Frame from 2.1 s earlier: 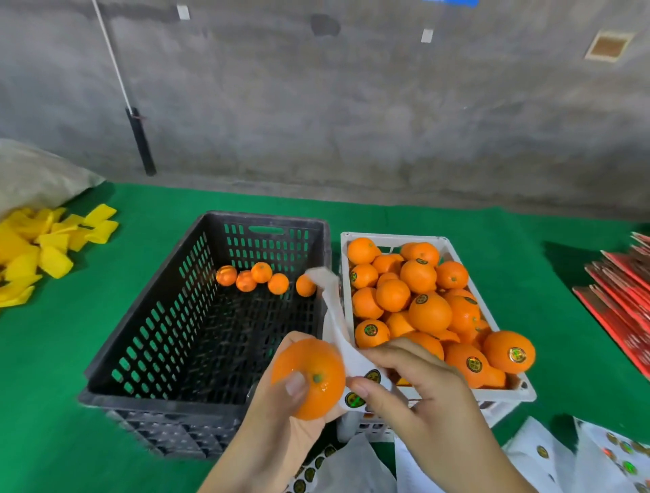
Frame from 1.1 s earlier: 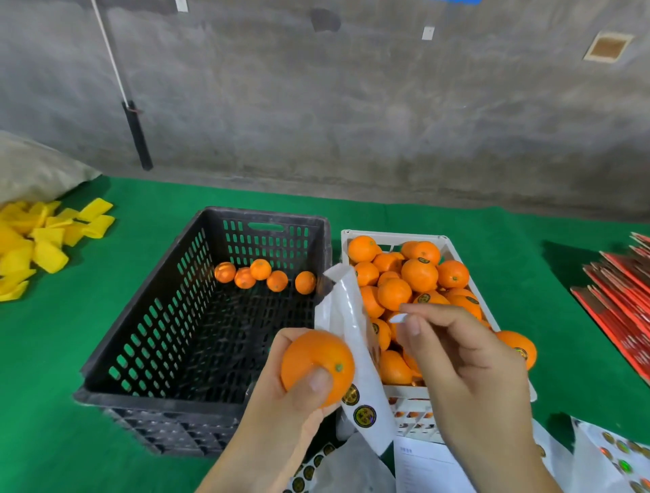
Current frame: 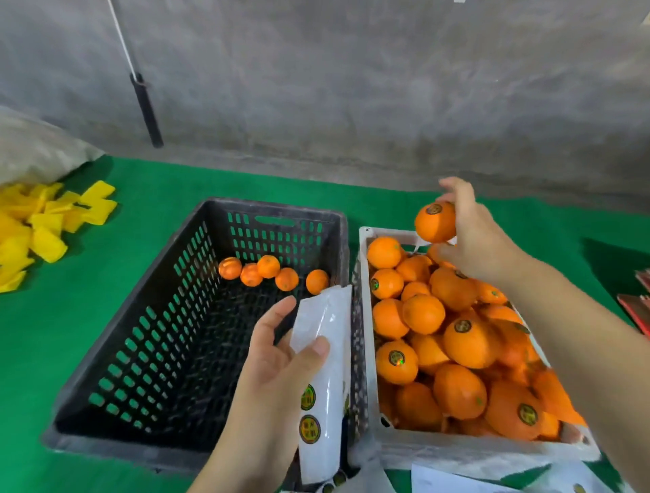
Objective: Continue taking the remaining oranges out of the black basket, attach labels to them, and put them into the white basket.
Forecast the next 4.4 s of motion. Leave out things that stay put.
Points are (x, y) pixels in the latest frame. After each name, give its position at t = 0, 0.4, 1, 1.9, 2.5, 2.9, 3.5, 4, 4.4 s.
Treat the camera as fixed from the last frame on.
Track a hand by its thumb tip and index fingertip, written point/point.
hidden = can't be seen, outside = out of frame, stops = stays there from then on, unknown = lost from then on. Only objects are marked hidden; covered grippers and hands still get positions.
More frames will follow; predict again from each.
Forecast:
orange: (437, 222) (417, 239) stops
orange: (318, 282) (318, 282) (318, 282) (302, 274) (317, 409) outside outside outside (429, 450)
white sticker sheet: (323, 376) (319, 332) (362, 316) (403, 283) (405, 381) outside outside outside (376, 371)
left hand: (331, 347)/(297, 300) (316, 319)/(303, 283) (335, 292)/(343, 280) (319, 262)/(304, 269) (350, 412)/(346, 346) outside/(369, 417) outside/(380, 406) (340, 418)/(382, 397) (307, 387)/(330, 381)
right hand: (436, 252)/(436, 188) (420, 249)/(409, 227) (377, 298)/(363, 289) (435, 268)/(417, 254) (451, 357)/(486, 324) outside/(400, 459) (526, 443)/(515, 450) outside outside/(458, 450)

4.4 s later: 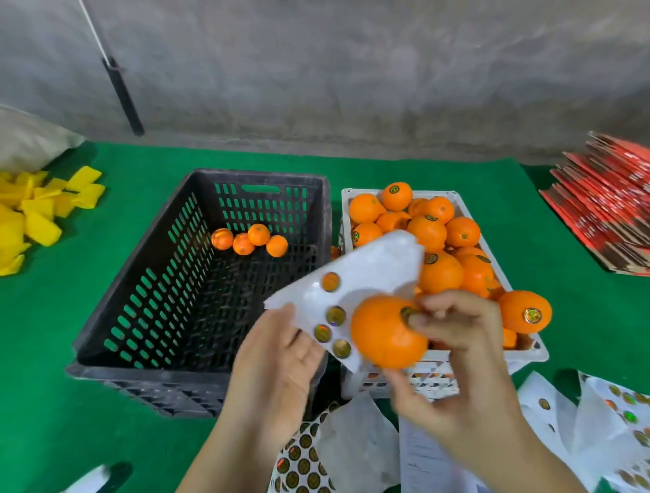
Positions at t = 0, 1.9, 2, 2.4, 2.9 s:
orange: (276, 246) (295, 253) (303, 248) (295, 302) (317, 354)
white sticker sheet: (350, 290) hidden (383, 208) (370, 257) (376, 375)
left hand: (293, 307)/(312, 301) (306, 251)/(292, 250) (315, 228)/(311, 254) (301, 279)/(322, 282) (346, 390)/(312, 291)

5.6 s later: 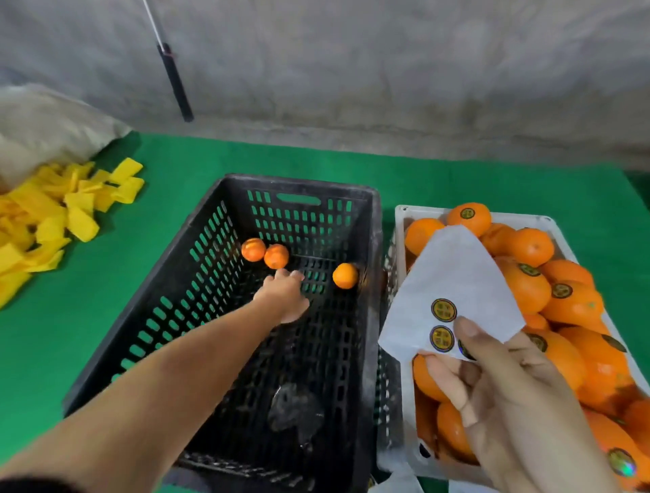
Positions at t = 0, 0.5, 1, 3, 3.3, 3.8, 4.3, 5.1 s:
orange: (276, 256) (290, 268) (325, 299) (383, 482) outside outside (494, 380) (503, 390)
white sticker sheet: (450, 300) (471, 299) (493, 299) outside (454, 426) (392, 428) (360, 405) (425, 431)
left hand: (303, 299)/(299, 277) (272, 275)/(286, 251) (314, 270)/(356, 286) outside/(414, 406) outside/(414, 406) outside/(395, 442) (289, 442)/(298, 375) (365, 362)/(375, 342)

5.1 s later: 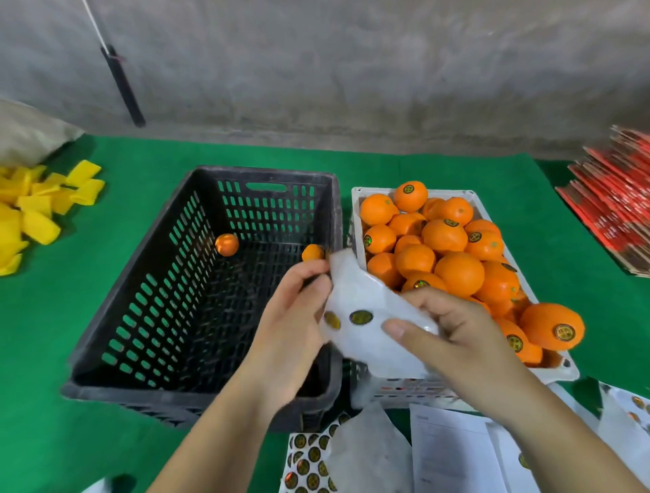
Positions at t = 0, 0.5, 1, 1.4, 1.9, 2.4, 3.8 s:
orange: (313, 254) (316, 251) (302, 224) (345, 316) (392, 397) (403, 386) hidden
white sticker sheet: (374, 320) (401, 272) (411, 259) (397, 301) (449, 421) (449, 409) (424, 300)
left hand: (329, 279)/(337, 272) (307, 273)/(312, 240) (320, 221)/(304, 227) (380, 322)/(368, 290) (441, 433)/(400, 304) (451, 412)/(411, 302) (371, 231)/(375, 223)
right hand: (389, 322)/(383, 311) (435, 269)/(414, 263) (442, 256)/(422, 245) (417, 303)/(407, 289) (435, 350)/(423, 346) (440, 378)/(420, 349) (464, 292)/(450, 272)

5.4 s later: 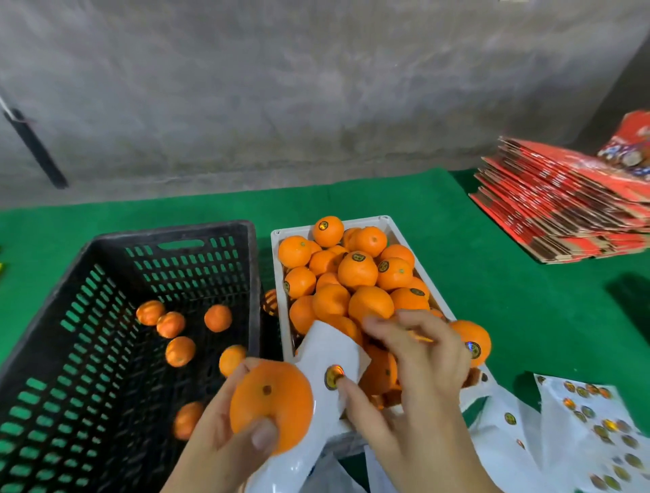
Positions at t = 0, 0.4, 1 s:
white sticker sheet: hidden (329, 414) (313, 427)

